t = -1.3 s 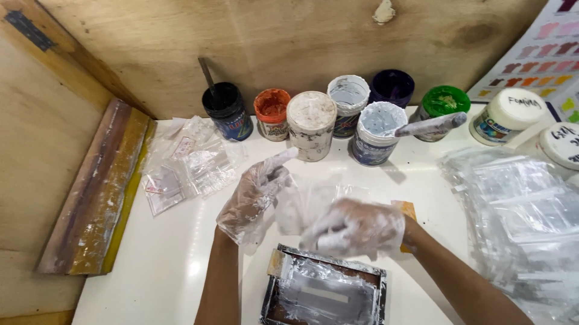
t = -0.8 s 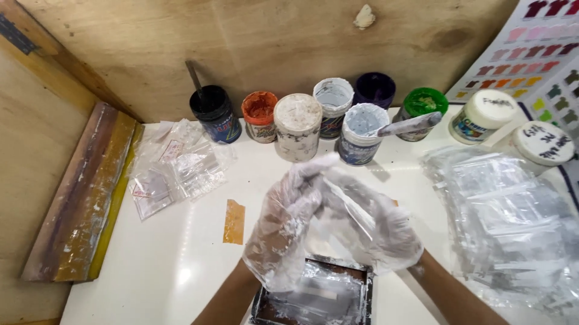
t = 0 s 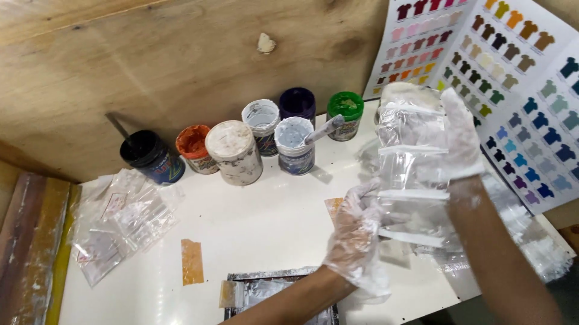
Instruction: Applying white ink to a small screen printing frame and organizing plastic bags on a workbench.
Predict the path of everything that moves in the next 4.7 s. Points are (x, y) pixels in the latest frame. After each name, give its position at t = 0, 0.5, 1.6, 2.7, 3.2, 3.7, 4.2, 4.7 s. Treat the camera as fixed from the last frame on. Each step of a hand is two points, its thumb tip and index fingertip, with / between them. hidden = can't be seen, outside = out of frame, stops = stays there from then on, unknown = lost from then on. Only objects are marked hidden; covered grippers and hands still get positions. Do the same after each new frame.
clear plastic bag strip with white printed bands: (413, 176) (436, 183) (425, 183) stops
plain clear plastic bag strip: (140, 219) (140, 219) (140, 219) (140, 219) (140, 219) (140, 219) (140, 219) (148, 209)
left hand: (387, 207)/(378, 177) (421, 219)/(419, 190) outside/(440, 315) (312, 225)/(312, 216) (266, 208)/(264, 219) (234, 220)/(233, 200) (139, 209)/(119, 214) (114, 201)/(122, 215)
right hand: (432, 97)/(382, 145) (442, 141)/(409, 114) (439, 58)/(428, 57) (378, 129)/(357, 129) (316, 124)/(272, 78) (243, 143)/(259, 175) (227, 201)/(242, 202) (229, 186)/(236, 196)

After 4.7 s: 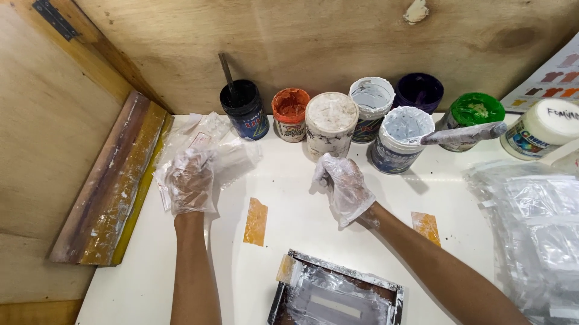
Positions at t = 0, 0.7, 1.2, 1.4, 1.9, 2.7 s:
plain clear plastic bag strip: (226, 162) (237, 179) (289, 190) (290, 186) (283, 167) (346, 194)
left hand: (202, 146)/(202, 160) (240, 147)/(236, 146) (265, 150)/(272, 152) (259, 149)/(259, 147) (218, 152)/(220, 149) (253, 169)/(271, 145)
right hand: (316, 168)/(321, 181) (310, 158)/(306, 165) (300, 174)/(301, 166) (309, 162)/(308, 158) (324, 152)/(325, 149) (344, 154)/(336, 158)

